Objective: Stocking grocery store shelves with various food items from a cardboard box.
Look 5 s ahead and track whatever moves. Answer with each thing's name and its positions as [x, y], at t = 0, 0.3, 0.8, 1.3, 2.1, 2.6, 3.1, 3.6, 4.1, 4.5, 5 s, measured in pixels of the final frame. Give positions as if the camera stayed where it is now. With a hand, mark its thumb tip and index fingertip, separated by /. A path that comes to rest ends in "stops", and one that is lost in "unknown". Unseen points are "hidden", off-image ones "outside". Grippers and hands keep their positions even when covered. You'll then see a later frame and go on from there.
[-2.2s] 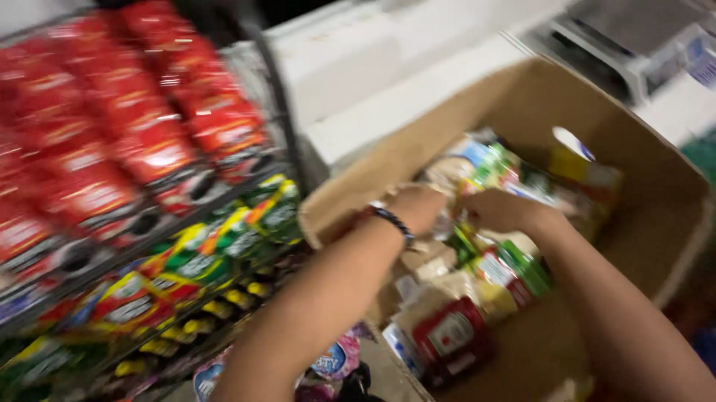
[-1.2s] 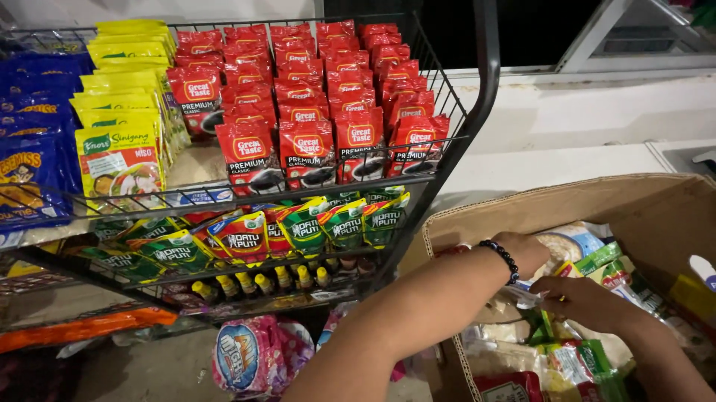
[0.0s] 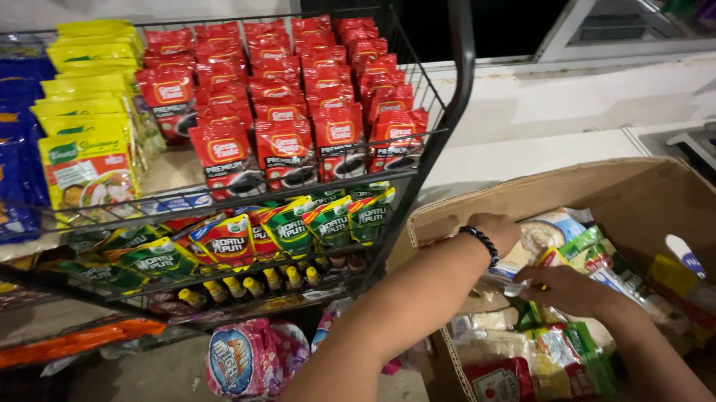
small red Heinz ketchup pouch: hidden hidden hidden hidden [518, 256] [518, 256] [518, 256] [509, 253] [577, 267] [608, 211] [504, 273]
clear packet of beige powder: hidden hidden [510, 251] [517, 244] [516, 234] [527, 220] [532, 205] [511, 216] [489, 227] [472, 237] [472, 237]
left hand: [502, 238]/[504, 238] [499, 239]/[501, 238] [494, 236]/[492, 235] [481, 247]/[481, 243] [484, 250]/[483, 241] [493, 214]/[491, 215] [503, 198]/[505, 197] [508, 207]/[509, 205] [532, 217]/[526, 213] [566, 199]/[533, 210] [532, 235]/[526, 235]
right hand: [520, 294]/[516, 284] [526, 290]/[520, 279] [547, 276]/[529, 264] [547, 274]/[531, 247] [531, 248]/[528, 244] [550, 242]/[546, 226] [537, 267]/[533, 258] [526, 267]/[511, 228] [607, 269]/[606, 261] [661, 230]/[647, 231] [520, 283]/[519, 278]

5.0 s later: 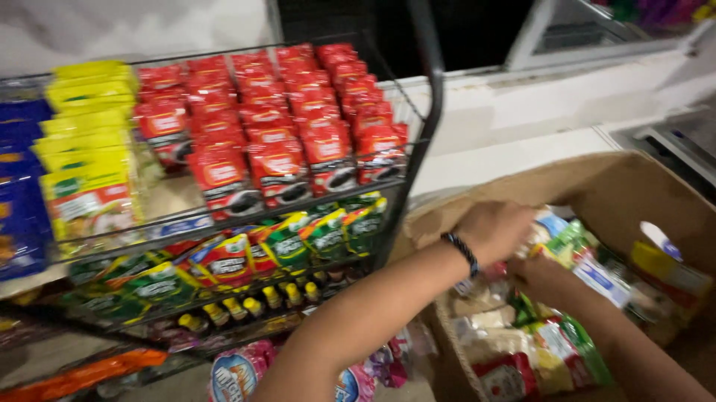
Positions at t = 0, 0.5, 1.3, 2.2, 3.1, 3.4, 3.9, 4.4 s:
red Great Taste coffee pack: [164, 133] [164, 133] [194, 137] outside [292, 15] [291, 30] [290, 38] [283, 33]
small red Heinz ketchup pouch: [499, 269] [467, 290] stops
left hand: [520, 229]/[515, 231] [254, 149]/[253, 129] [177, 96]/[183, 98] outside [289, 18]/[277, 14] [286, 15]/[284, 34] [287, 18]/[282, 72] [178, 30]/[173, 31]
right hand: [514, 278]/[513, 273] [422, 233]/[419, 212] [210, 121]/[199, 106] outside [320, 24]/[320, 10] [324, 42]/[320, 28] [321, 55]/[322, 33] [259, 28]/[255, 13]

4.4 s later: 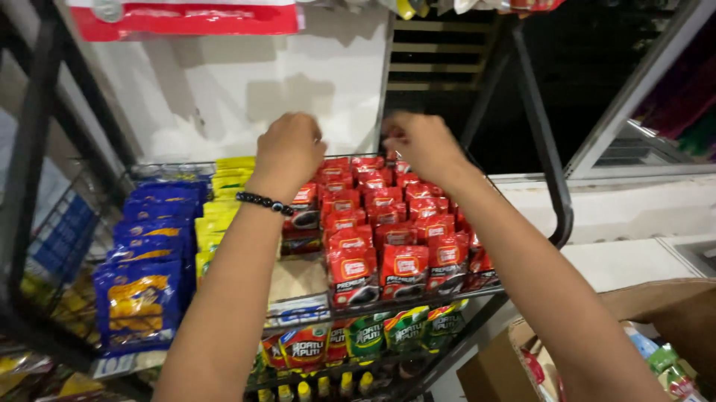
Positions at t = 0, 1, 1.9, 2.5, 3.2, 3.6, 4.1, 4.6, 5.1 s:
red Great Taste coffee pack: [302, 208] [305, 183] [423, 131] [424, 145] [425, 156] [428, 166] [428, 166] [424, 171] [430, 173]
left hand: [324, 141]/[317, 140] [290, 177]/[286, 156] [413, 139]/[402, 123] [411, 151]/[399, 127] [411, 170]/[398, 156] [374, 126]/[355, 117] [316, 159]/[306, 158] [310, 152]/[305, 150] [297, 165]/[296, 161]
right hand: [390, 142]/[386, 129] [327, 164]/[319, 157] [433, 137]/[431, 133] [434, 149]/[435, 149] [435, 158]/[439, 156] [434, 126]/[448, 109] [447, 155]/[445, 130] [436, 151]/[430, 142] [436, 159]/[436, 136]

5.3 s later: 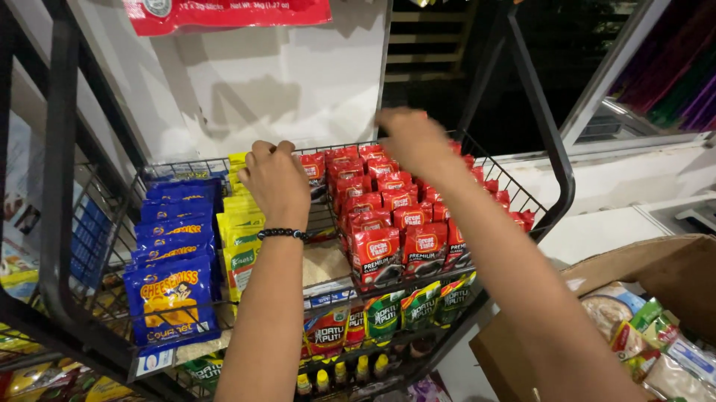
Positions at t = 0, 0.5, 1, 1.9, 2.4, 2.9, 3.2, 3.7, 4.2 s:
red Great Taste coffee pack: [312, 171] [308, 169] [307, 160] [460, 132] [468, 139] [451, 157] [463, 157] [543, 162] hidden
left hand: [290, 158]/[291, 152] [293, 167]/[290, 161] [292, 170]/[281, 137] [444, 144]/[425, 123] [454, 148]/[437, 128] [437, 173]/[418, 129] [443, 171]/[419, 123] [630, 220]/[624, 192] [596, 329]/[587, 317]
right hand: [389, 142]/[378, 123] [313, 159]/[307, 147] [318, 138]/[315, 135] [461, 140]/[457, 126] [473, 145]/[475, 139] [459, 163]/[462, 151] [478, 161]/[484, 135] [669, 228]/[675, 224] [619, 317]/[618, 313]

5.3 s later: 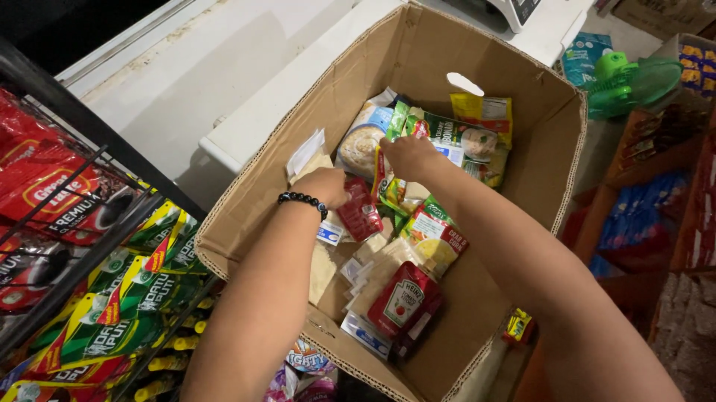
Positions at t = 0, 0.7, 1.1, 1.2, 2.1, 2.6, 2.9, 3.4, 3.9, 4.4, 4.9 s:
green Knorr crab and corn soup packet: [387, 181] [391, 179] [369, 151] [369, 136] [357, 102] [352, 104] [359, 86] [49, 211] outside outside [366, 203]
left hand: [344, 199]/[336, 187] [344, 181]/[341, 163] [346, 159]/[342, 140] [345, 149]/[338, 131] [335, 122]/[335, 119] [349, 122]/[346, 101] [321, 104]/[313, 87] outside unknown
right hand: [400, 163]/[388, 146] [395, 156]/[398, 155] [372, 134]/[371, 112] [373, 125]/[381, 89] [388, 103]/[393, 95] [361, 111]/[358, 103] [356, 98]/[352, 93] [63, 252]/[62, 200] outside outside [397, 202]/[402, 188]

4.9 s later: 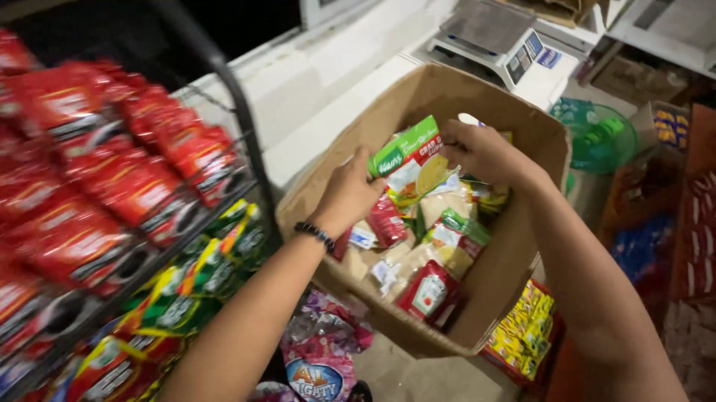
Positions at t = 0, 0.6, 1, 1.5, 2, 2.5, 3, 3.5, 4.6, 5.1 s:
green Knorr crab and corn soup packet: [411, 163] [426, 182] [429, 204] stops
red Heinz ketchup pouch with spout: [427, 293] [427, 293] [440, 292] [430, 196] [420, 137] [328, 182] outside outside outside outside
left hand: [381, 179]/[371, 157] [398, 203]/[392, 200] [406, 229]/[394, 216] [431, 212]/[426, 199] [436, 148]/[426, 138] [318, 209]/[308, 180] outside outside outside outside
right hand: [440, 151]/[443, 142] [439, 202]/[432, 197] [452, 265]/[442, 261] [440, 171]/[438, 176] [426, 122]/[419, 125] [350, 118]/[342, 144] outside outside outside outside

